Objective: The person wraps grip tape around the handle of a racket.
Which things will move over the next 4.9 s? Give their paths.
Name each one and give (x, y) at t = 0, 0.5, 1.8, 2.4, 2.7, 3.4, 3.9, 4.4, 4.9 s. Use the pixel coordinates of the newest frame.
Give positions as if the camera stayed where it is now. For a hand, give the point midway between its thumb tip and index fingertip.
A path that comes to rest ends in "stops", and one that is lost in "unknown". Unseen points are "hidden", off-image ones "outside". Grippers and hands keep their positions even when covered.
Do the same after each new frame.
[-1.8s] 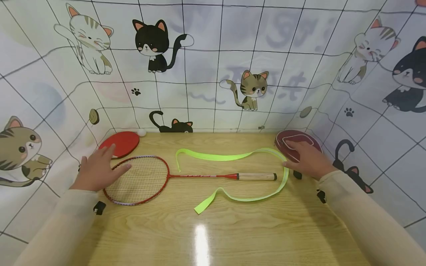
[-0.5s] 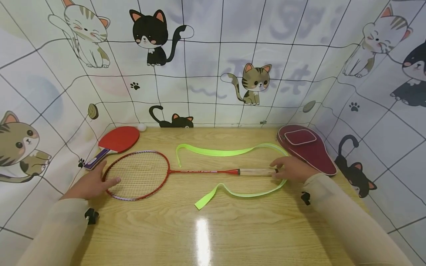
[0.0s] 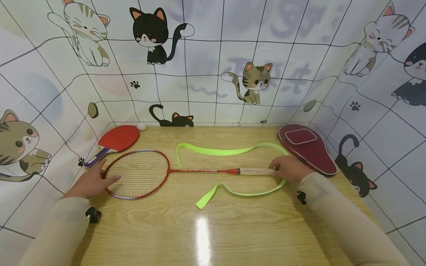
red badminton racket: (189, 171) (189, 164) (186, 154) (183, 147) (181, 146) (177, 140) (168, 141) (162, 138) (158, 140)
left hand: (115, 168) (115, 161) (103, 146) (108, 145) (104, 141) (122, 143) (168, 151) (193, 155) (198, 160)
right hand: (273, 172) (274, 170) (266, 166) (262, 167) (258, 173) (247, 174) (239, 178) (231, 180) (224, 184)

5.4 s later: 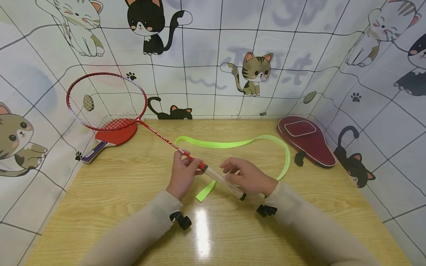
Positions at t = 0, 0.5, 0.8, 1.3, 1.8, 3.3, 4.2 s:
right hand: (225, 172) (221, 171) (219, 174) (225, 161) (224, 152) (211, 168) (211, 168)

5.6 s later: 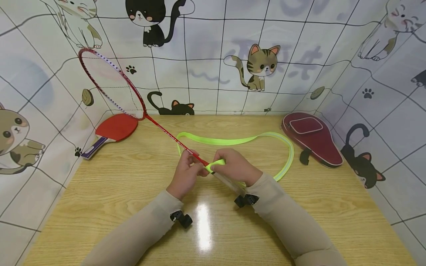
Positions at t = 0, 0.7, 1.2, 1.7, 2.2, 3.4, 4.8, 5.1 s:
red badminton racket: (162, 129) (161, 127) (163, 131) (160, 133) (158, 134) (157, 134) stops

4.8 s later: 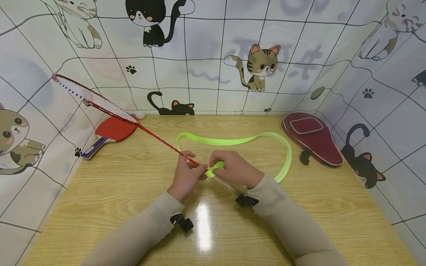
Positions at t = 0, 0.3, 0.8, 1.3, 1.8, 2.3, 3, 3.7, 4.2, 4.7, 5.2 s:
red badminton racket: (155, 137) (155, 137) (155, 137) (158, 135) (160, 133) (164, 126) stops
right hand: (216, 170) (214, 170) (214, 169) (211, 171) (211, 170) (211, 166) (208, 167) (212, 162) (224, 163) (224, 161) (217, 164)

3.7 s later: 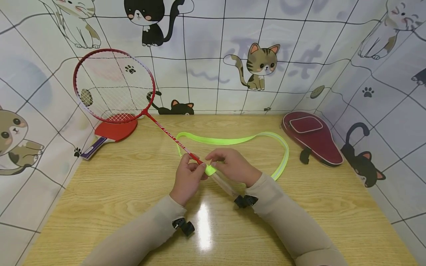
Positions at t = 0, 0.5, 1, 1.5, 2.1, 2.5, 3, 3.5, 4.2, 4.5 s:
right hand: (212, 162) (223, 162) (224, 161) (217, 164) (214, 163) stops

